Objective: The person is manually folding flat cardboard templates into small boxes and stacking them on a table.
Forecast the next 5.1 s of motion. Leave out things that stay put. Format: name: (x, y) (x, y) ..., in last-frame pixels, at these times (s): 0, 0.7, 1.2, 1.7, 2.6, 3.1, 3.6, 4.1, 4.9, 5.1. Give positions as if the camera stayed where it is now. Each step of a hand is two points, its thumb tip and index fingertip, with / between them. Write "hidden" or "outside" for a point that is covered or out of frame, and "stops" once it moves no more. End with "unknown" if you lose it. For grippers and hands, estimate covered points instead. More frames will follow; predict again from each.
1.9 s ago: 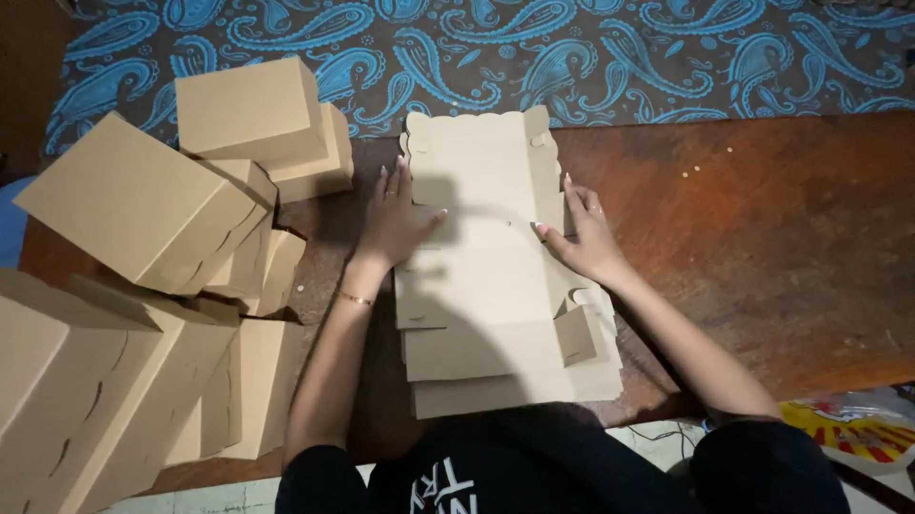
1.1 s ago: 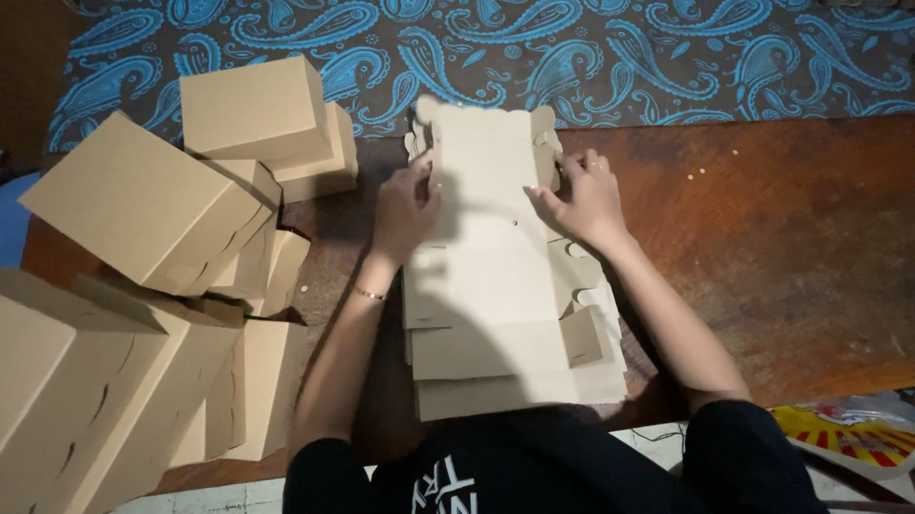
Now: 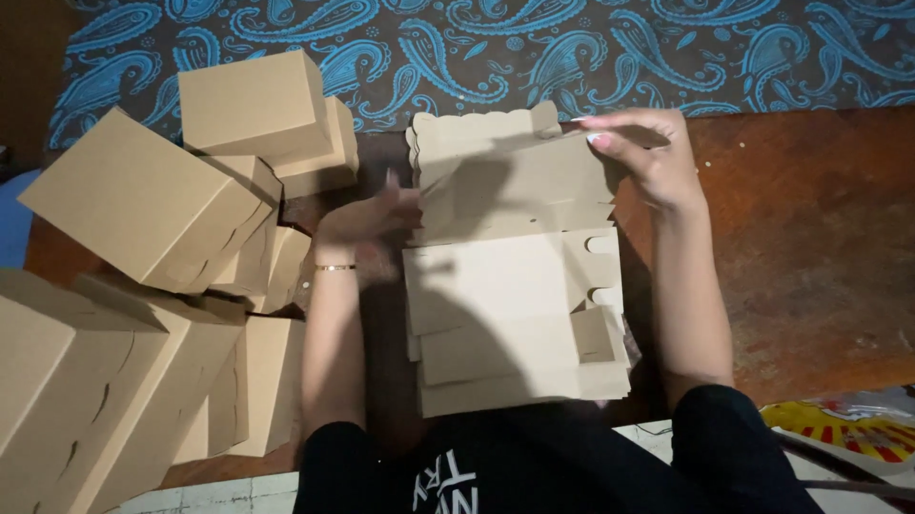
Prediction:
single scalloped cardboard box template: (512, 240) (539, 231) (525, 237) (524, 230) (525, 220) (534, 227) (538, 226) (533, 225) (552, 200) (507, 203)
left hand: (406, 170)/(444, 198) (441, 232)/(463, 223) (431, 204)/(452, 190) (408, 263)/(435, 222) (431, 229)/(439, 227) (453, 219)/(471, 212) (462, 220)/(478, 208) (455, 209)/(474, 207) (448, 183)/(442, 161) (462, 161)/(472, 155)
right hand: (592, 136)/(591, 123) (667, 155)/(664, 134) (628, 138)/(608, 109) (605, 105)/(609, 93) (600, 100)/(605, 89) (519, 176)/(523, 179) (488, 214)/(494, 234) (498, 210)/(502, 232) (581, 156)/(579, 178) (503, 232)/(494, 227)

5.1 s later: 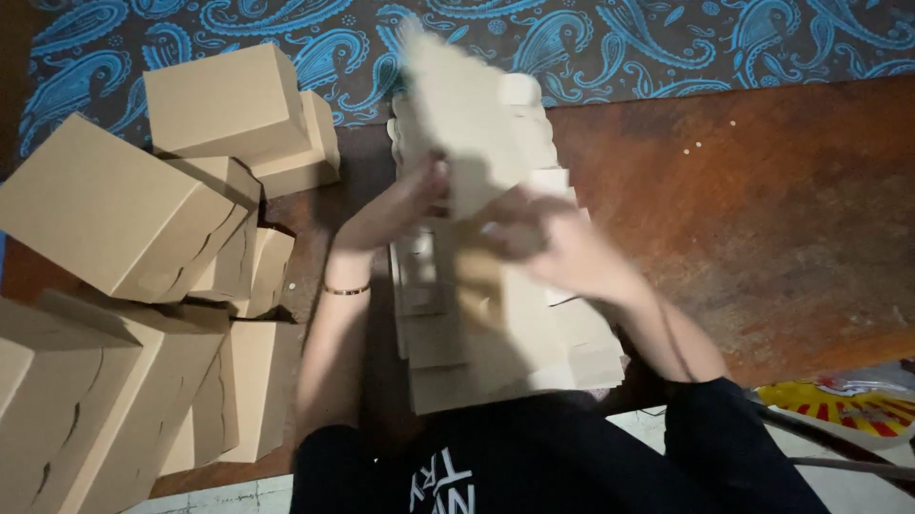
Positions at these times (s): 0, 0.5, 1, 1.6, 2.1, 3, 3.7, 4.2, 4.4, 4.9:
single scalloped cardboard box template: (493, 200) (394, 167) (339, 172) (387, 165) (451, 241) (463, 259) (460, 256) (459, 278) (463, 273) (467, 278)
stack of flat cardboard templates: (496, 254) (496, 254) (507, 256) (646, 223) stops
left hand: (446, 158)/(458, 150) (372, 158)/(331, 156) (254, 174)/(231, 131) (279, 139)/(284, 123) (440, 192)/(423, 207) (391, 184)/(376, 154) (391, 189)/(396, 143) (390, 161)/(388, 148) (377, 166)/(394, 160) (470, 260)/(448, 211)
right hand: (489, 232)/(480, 227) (593, 102)/(590, 116) (537, 191)/(555, 169) (688, 162)/(696, 148) (554, 158)/(556, 145) (503, 135)/(516, 110) (478, 167)/(475, 129) (501, 150)/(484, 116) (497, 146)/(494, 152) (486, 198)/(484, 162)

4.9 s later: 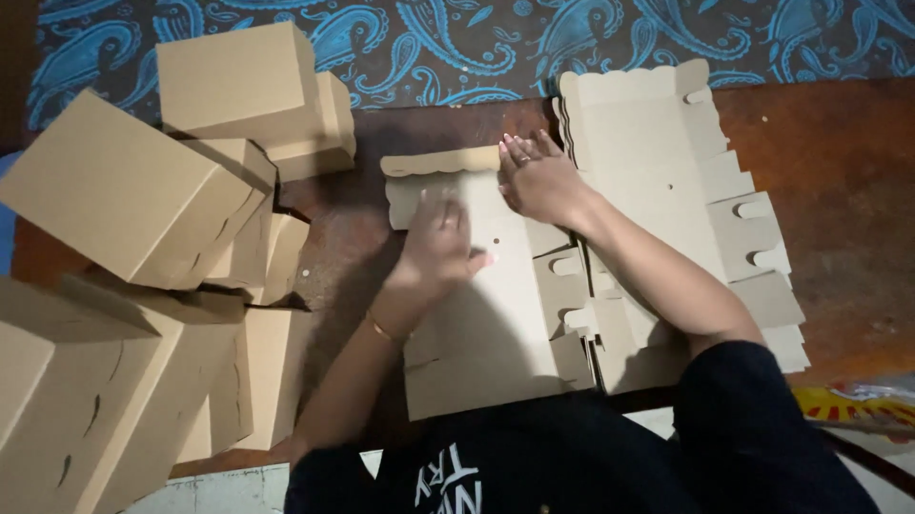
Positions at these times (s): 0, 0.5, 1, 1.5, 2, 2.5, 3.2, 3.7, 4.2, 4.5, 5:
single scalloped cardboard box template: (480, 271) (479, 275) (478, 276) (474, 274) (466, 237) (466, 247) (465, 260) (470, 256) (466, 255) (469, 253) (463, 247)
left hand: (485, 254)/(464, 202) (475, 276)/(443, 216) (472, 280)/(441, 217) (467, 272)/(450, 222) (503, 367)/(502, 293) (509, 342)/(511, 271) (506, 342)/(508, 281) (506, 342)/(510, 279) (505, 340)/(508, 276) (507, 335)/(509, 274) (492, 333)/(492, 275)
right hand: (503, 190)/(502, 151) (472, 213)/(495, 149) (444, 201)/(435, 170) (495, 181)/(491, 148) (483, 95)/(478, 86) (493, 197)/(491, 177) (477, 235)/(472, 204) (478, 203)/(484, 160) (473, 232)/(481, 175) (466, 227)/(474, 181) (496, 225)/(479, 174)

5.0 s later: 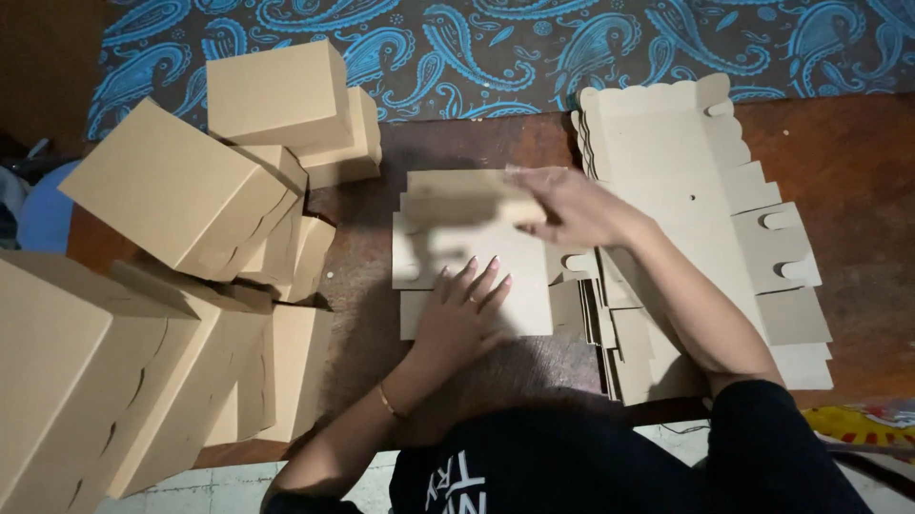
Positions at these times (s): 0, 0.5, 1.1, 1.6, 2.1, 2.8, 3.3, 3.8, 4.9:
single scalloped cardboard box template: (483, 250) (480, 212) (477, 190) (476, 185) (476, 184) (478, 187) (477, 186) (475, 194) (482, 226)
stack of flat cardboard templates: (689, 234) (689, 234) (689, 234) (689, 234) (689, 234) (709, 226) (703, 180) (690, 185) (690, 185)
left hand: (510, 337)/(511, 279) (508, 335)/(490, 271) (429, 279)/(414, 265) (480, 303)/(477, 250) (483, 306)/(478, 254) (481, 308)/(479, 257) (482, 307)/(478, 253) (471, 297)/(467, 238) (431, 333)/(414, 266)
right hand: (516, 228)/(500, 179) (535, 345)/(517, 287) (534, 262)/(538, 259) (521, 263)/(503, 229) (555, 230)/(553, 189) (602, 154)/(600, 131) (617, 105)/(609, 81) (532, 172)/(532, 142) (547, 307)/(557, 306)

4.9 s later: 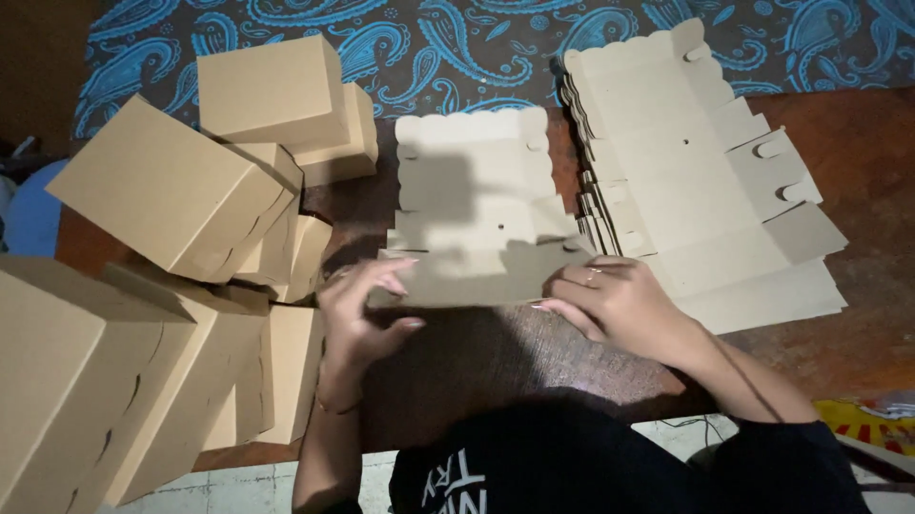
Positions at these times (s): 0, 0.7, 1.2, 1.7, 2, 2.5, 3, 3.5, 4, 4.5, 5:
single scalloped cardboard box template: (479, 221) (458, 197) (460, 204) (460, 207) (462, 205) (467, 206) (483, 265) (482, 266) (465, 202) (439, 212) (476, 223)
left hand: (428, 331)/(410, 263) (422, 254)/(354, 200) (411, 247)/(385, 205) (457, 269)/(444, 225) (460, 280)/(385, 214) (377, 262)/(386, 244) (429, 281)/(434, 290) (494, 245)/(501, 239) (544, 153)/(529, 163) (532, 179)/(515, 191) (516, 161)/(502, 160)
right hand: (544, 303)/(555, 302) (524, 187)/(502, 147) (489, 278)/(491, 214) (483, 308)/(493, 229) (493, 271)/(512, 197) (594, 156)/(563, 160) (571, 218)/(571, 225) (530, 159)/(535, 132) (554, 147)/(535, 148) (544, 163)/(553, 172) (561, 144)/(575, 152)

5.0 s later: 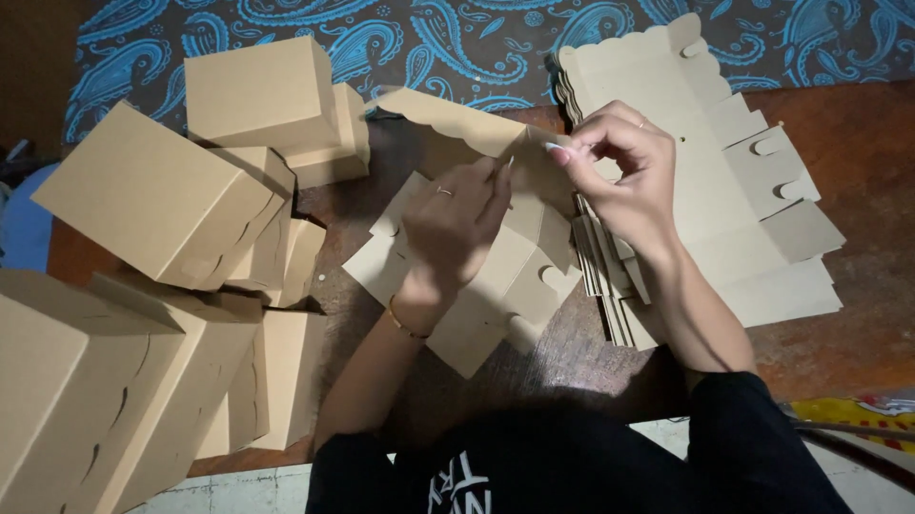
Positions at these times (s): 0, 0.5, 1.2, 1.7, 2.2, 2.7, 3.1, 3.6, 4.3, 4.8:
single scalloped cardboard box template: (469, 228) (465, 230) (461, 215) (455, 220) (453, 247) (474, 228) (504, 234) (498, 247) (512, 262) (517, 277)
left hand: (508, 165)/(494, 164) (517, 176)/(510, 164) (514, 178)/(505, 155) (528, 190)/(525, 163) (495, 165)/(490, 147) (573, 220)/(575, 175) (461, 159)/(416, 115) (469, 214)/(443, 105) (497, 195)/(486, 193) (520, 223)/(508, 226)
right hand: (554, 147)/(568, 155) (534, 164)/(553, 178) (525, 162)/(547, 166) (537, 166)/(552, 168) (588, 156)/(548, 153) (569, 117)/(552, 102) (636, 84)/(591, 93) (571, 152)/(536, 171) (534, 182)/(565, 200) (539, 228)/(561, 250)

